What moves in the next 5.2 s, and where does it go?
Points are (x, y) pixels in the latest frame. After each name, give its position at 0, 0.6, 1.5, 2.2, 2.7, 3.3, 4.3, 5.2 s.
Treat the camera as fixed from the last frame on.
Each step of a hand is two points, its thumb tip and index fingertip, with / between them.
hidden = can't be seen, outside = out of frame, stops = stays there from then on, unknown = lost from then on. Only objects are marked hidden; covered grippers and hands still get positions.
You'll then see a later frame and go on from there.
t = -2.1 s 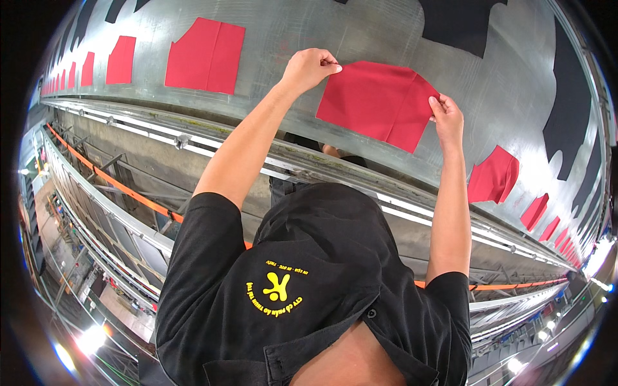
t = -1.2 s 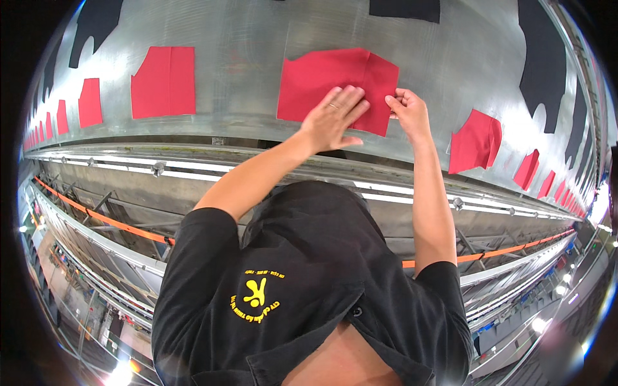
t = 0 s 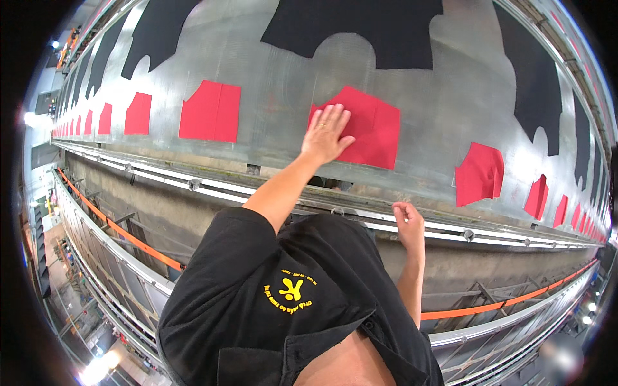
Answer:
red fabric piece: (480, 175) (480, 175) (480, 175) (480, 175) (480, 175) (478, 174) (499, 223) (484, 175)
left hand: (353, 138)/(345, 110) (387, 137)/(374, 106) (428, 160)/(412, 132) (457, 148)/(440, 127) (376, 123)/(344, 113) (377, 118)/(345, 105) (461, 226)/(458, 219) (455, 156)/(447, 154)
right hand: (396, 208)/(396, 205) (396, 257)/(397, 254) (496, 198)/(493, 196) (496, 209)/(494, 208) (493, 198)/(490, 196) (492, 187)/(490, 184) (506, 227)/(506, 223) (500, 166)/(497, 167)

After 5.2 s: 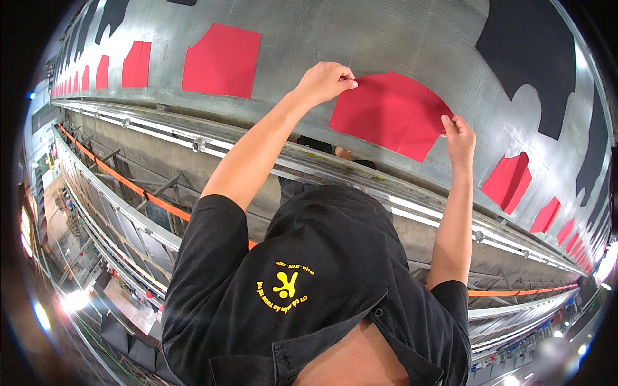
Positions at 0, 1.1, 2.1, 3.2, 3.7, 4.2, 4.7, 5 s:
left hand: (355, 85)/(349, 82) (353, 80)/(344, 75) (382, 147)/(379, 100) (409, 111)/(418, 78) (427, 150)/(435, 117) (370, 101)/(344, 72) (456, 170)/(450, 135) (498, 166)/(498, 145)
right hand: (444, 115)/(444, 116) (441, 107)/(441, 107) (437, 119)/(437, 116) (424, 153)/(428, 143) (378, 247)/(378, 244) (390, 255)/(387, 255) (479, 242)/(478, 236) (505, 213)/(505, 208)

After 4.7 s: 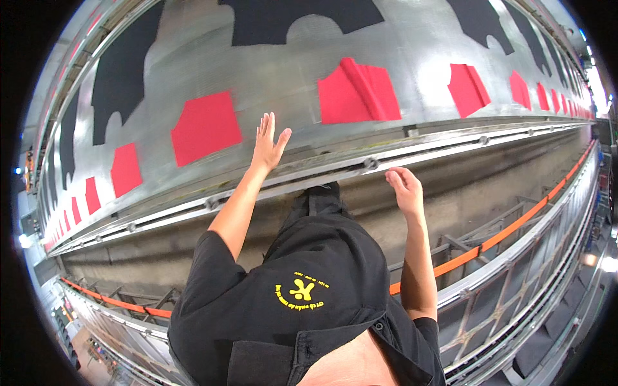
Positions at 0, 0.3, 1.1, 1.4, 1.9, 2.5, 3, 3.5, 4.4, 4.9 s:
red fabric piece: (358, 94) (354, 95) (338, 114) (371, 127) (359, 122) (351, 105) (349, 99) (348, 99) (347, 99) (346, 93)
left hand: (289, 132)/(268, 114) (324, 94)/(311, 81) (326, 115)/(331, 104) (339, 144)/(339, 136) (318, 120)/(314, 119) (310, 96)/(307, 100) (306, 89)/(304, 93) (306, 89)/(302, 93) stops
right hand: (391, 172)/(389, 169) (388, 121)/(389, 119) (360, 118)/(362, 111) (408, 127)/(406, 123) (388, 101)/(381, 97) (386, 79)/(380, 77) (381, 71)/(376, 70) (380, 70)/(374, 70) (376, 70)/(373, 71) (374, 69)/(374, 72)

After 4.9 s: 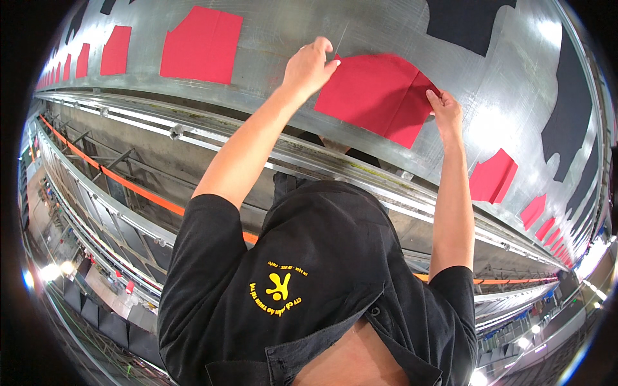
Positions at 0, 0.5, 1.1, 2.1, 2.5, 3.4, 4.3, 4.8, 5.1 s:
red fabric piece: (492, 178) (492, 178) (492, 178) (492, 178) (492, 178) (485, 170) (484, 222) (516, 229) (514, 234)
left hand: (339, 62)/(331, 56) (392, 129)/(403, 98) (386, 134)/(398, 101) (402, 120)/(402, 81) (415, 107)/(416, 76) (418, 157)/(411, 124) (453, 206)/(458, 197) (468, 198)/(480, 175) (456, 111)/(445, 85)
right hand: (429, 90)/(428, 90) (427, 92)/(427, 95) (431, 92)/(429, 91) (393, 217)/(395, 210) (422, 240)/(422, 235) (498, 176)/(502, 173) (482, 230)/(483, 221) (516, 231)/(518, 225) (510, 232)/(511, 225)

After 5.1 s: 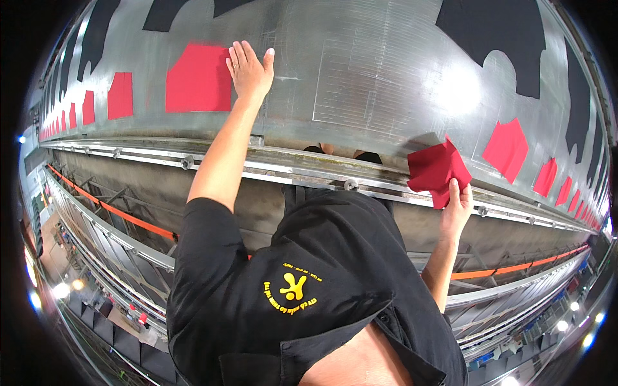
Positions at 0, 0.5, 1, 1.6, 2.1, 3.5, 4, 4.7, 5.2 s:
red fabric piece: (438, 170) (437, 168) (436, 167) (438, 165) (435, 164) (453, 171) (435, 166) (433, 159) (430, 149)
left hand: (283, 55)/(260, 41) (343, 107)/(342, 87) (338, 87)/(335, 87) (336, 86)/(331, 82) (348, 131)/(338, 130) (347, 129)/(339, 129) (334, 87)/(331, 86) (337, 83)/(331, 80) (323, 161)/(317, 158)
right hand: (457, 180)/(457, 170) (452, 177)/(453, 169) (448, 175)/(448, 167) (444, 173)/(444, 165) (444, 168)/(443, 161) (459, 165)/(456, 157) (444, 170)/(443, 164) (438, 164)/(436, 156) (437, 150)/(435, 144)

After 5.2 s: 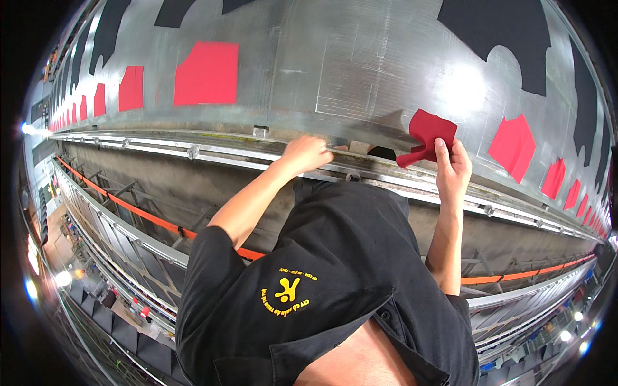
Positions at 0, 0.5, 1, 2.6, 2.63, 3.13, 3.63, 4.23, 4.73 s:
red fabric piece: (430, 135) (428, 133) (428, 137) (439, 139) (440, 139) (443, 134) (442, 133) (408, 146) (367, 153)
left hand: (326, 154)/(319, 152) (347, 104)/(336, 74) (356, 108)/(355, 101) (354, 164)/(370, 143) (351, 176)/(370, 157) (363, 154)/(374, 132) (370, 158)/(375, 133) (366, 135)/(368, 109) (325, 152)/(322, 148)
right hand: (439, 141)/(437, 134) (437, 141)/(436, 135) (438, 142)/(436, 136) (452, 143)/(449, 137) (452, 143)/(449, 137) (456, 138)/(453, 133) (456, 136)/(453, 132) (410, 148)/(405, 144) (415, 161)/(413, 158)

